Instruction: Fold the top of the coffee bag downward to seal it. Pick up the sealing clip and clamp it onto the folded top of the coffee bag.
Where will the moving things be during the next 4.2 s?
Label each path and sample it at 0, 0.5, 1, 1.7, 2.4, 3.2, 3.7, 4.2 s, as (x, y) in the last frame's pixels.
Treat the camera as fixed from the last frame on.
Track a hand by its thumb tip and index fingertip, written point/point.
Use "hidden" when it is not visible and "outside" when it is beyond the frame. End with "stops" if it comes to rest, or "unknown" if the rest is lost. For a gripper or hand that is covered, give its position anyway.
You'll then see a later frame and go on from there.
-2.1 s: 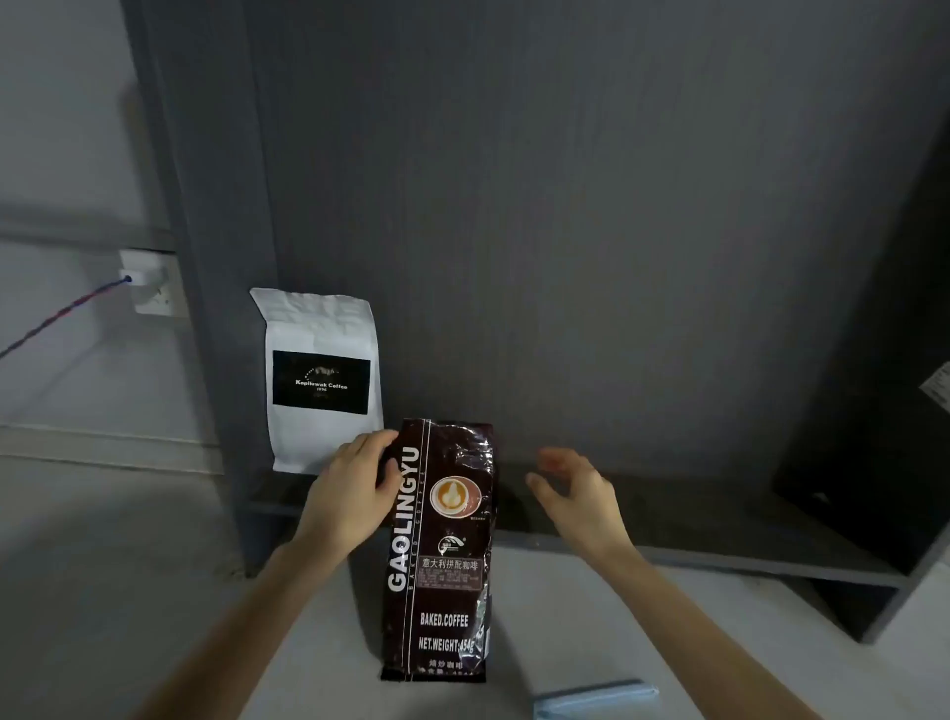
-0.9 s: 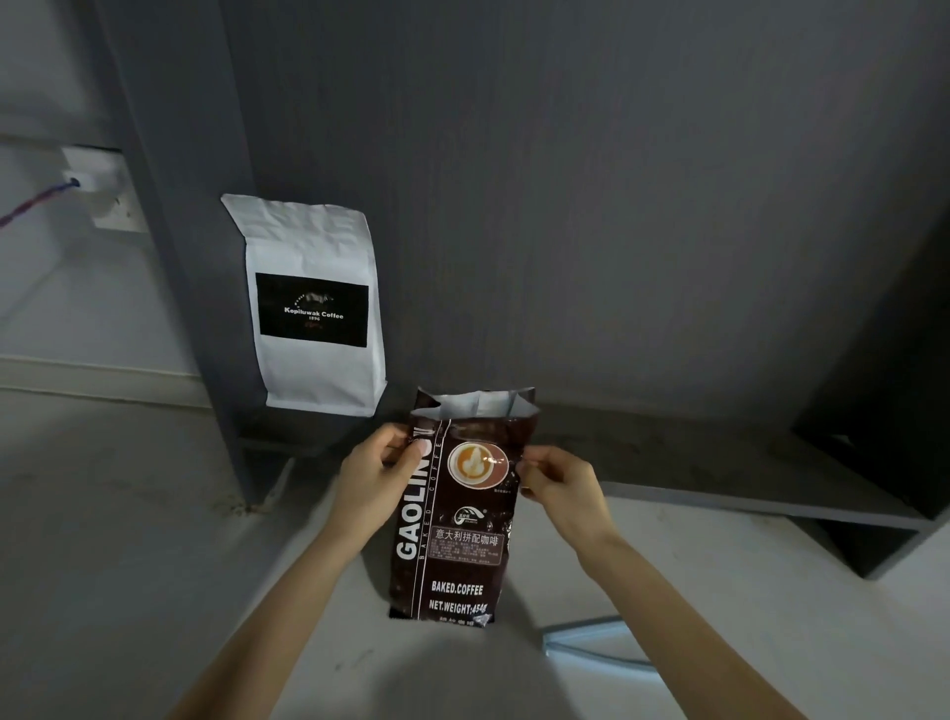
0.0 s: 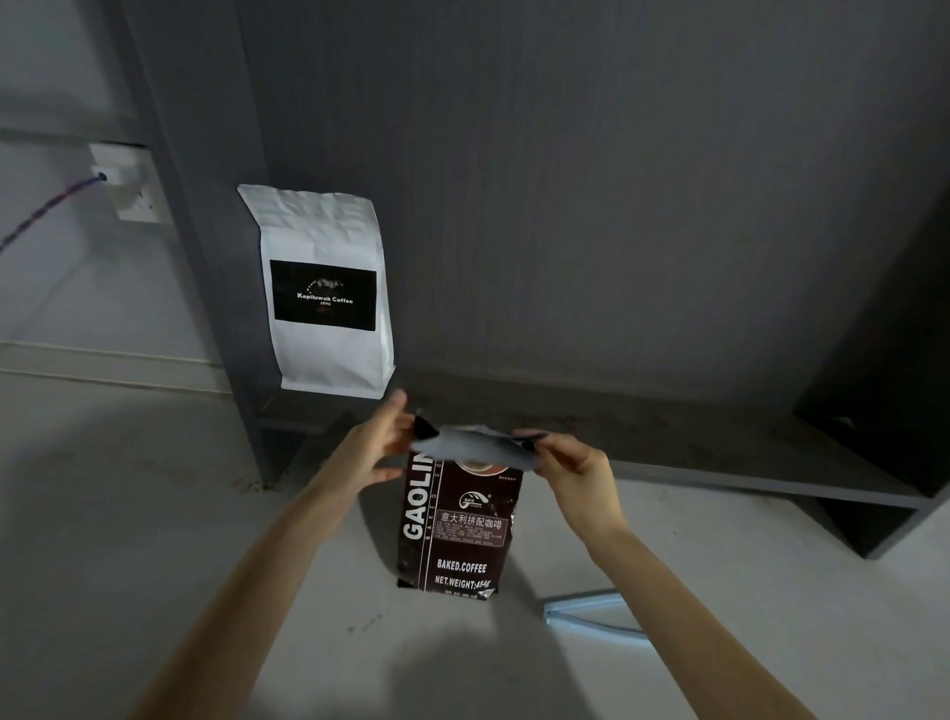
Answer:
brown coffee bag: (462, 512) (461, 510) (462, 514) (493, 512) (505, 519) stops
light blue sealing clip: (597, 616) (597, 616) (597, 616) (597, 616) (597, 616) (602, 616) (606, 599) (663, 497)
left hand: (409, 391)/(432, 418) (424, 444)/(437, 427) (434, 454)/(440, 434) (467, 454)/(473, 432) (487, 476)/(493, 461) stops
right hand: (529, 445)/(513, 435) (514, 455)/(509, 430) (513, 461)/(512, 451) (530, 460)/(532, 434) (553, 465)/(555, 466) (576, 621)/(561, 573) (593, 591)/(569, 561) (678, 479)/(683, 437)

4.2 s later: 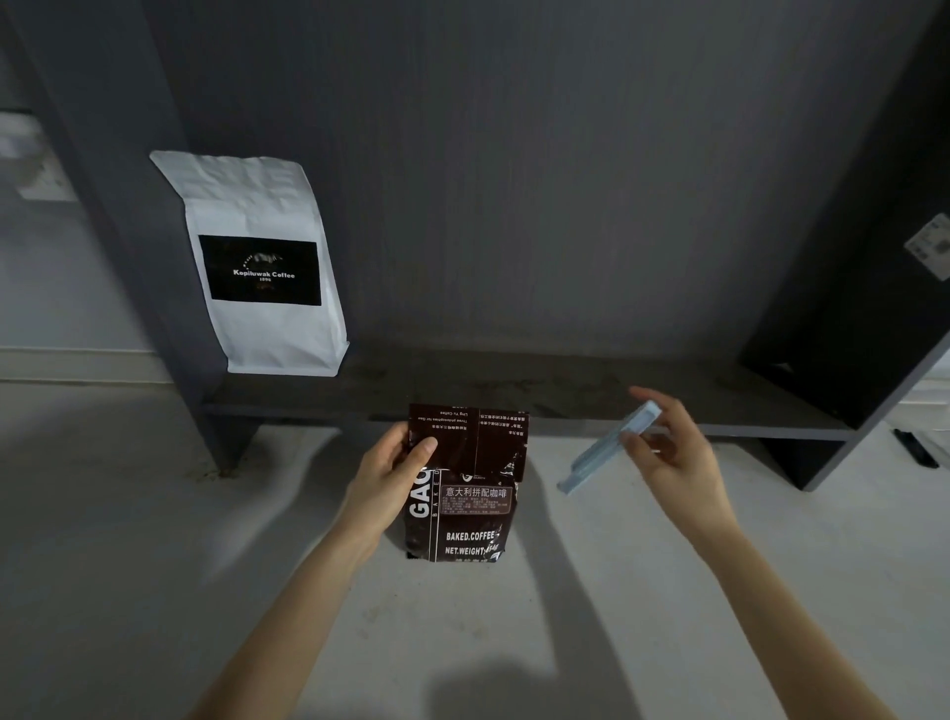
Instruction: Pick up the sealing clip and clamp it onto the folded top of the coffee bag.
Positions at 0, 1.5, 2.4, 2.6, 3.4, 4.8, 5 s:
light blue sealing clip: (610, 447) (477, 439) (452, 429) stops
left hand: (438, 437)/(443, 427) (429, 443)/(431, 434) (439, 447)/(435, 428) (437, 446)/(431, 413) (410, 434)/(421, 424) stops
right hand: (625, 430)/(629, 388) (523, 443)/(526, 420) (498, 438)/(500, 420) (498, 436)/(500, 419) (500, 436)/(499, 421) (418, 427)/(420, 406) (419, 428)/(420, 409)

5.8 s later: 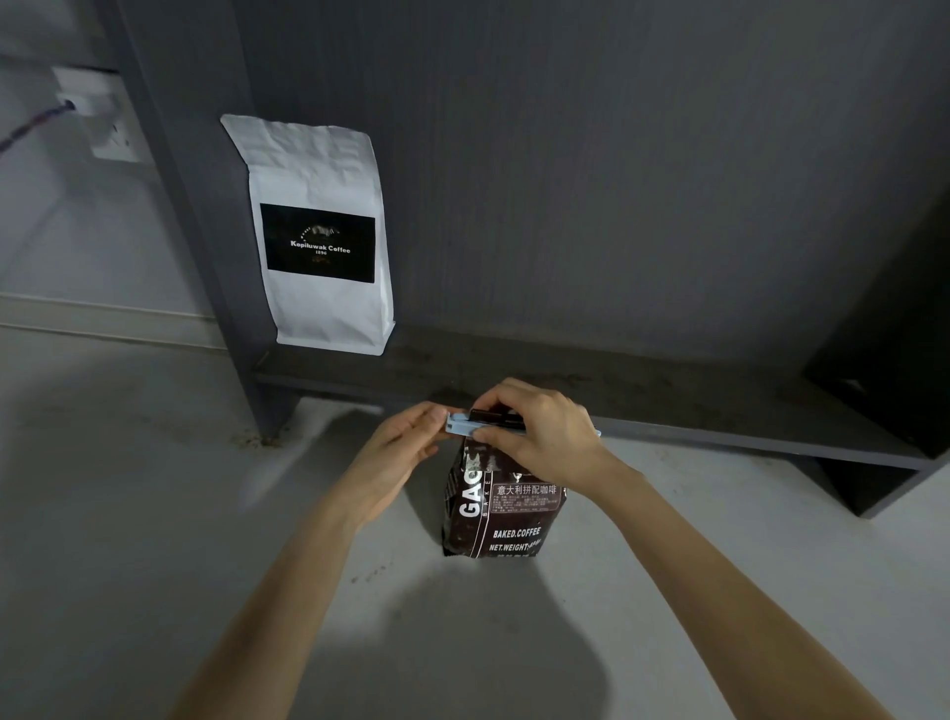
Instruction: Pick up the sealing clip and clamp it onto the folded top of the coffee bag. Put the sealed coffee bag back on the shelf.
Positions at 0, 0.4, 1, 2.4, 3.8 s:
brown coffee bag: (503, 488) (503, 483) (509, 478) (485, 310) (456, 286)
light blue sealing clip: (514, 429) (513, 422) (512, 416) (483, 229) (454, 216)
left hand: (447, 413)/(469, 422) (446, 402)/(473, 407) (450, 423)/(471, 404) (434, 253)/(418, 237) (417, 294)/(416, 285)
right hand: (474, 426)/(473, 405) (484, 426)/(486, 378) (577, 434)/(570, 419) (541, 256)/(539, 257) (471, 310)/(494, 284)

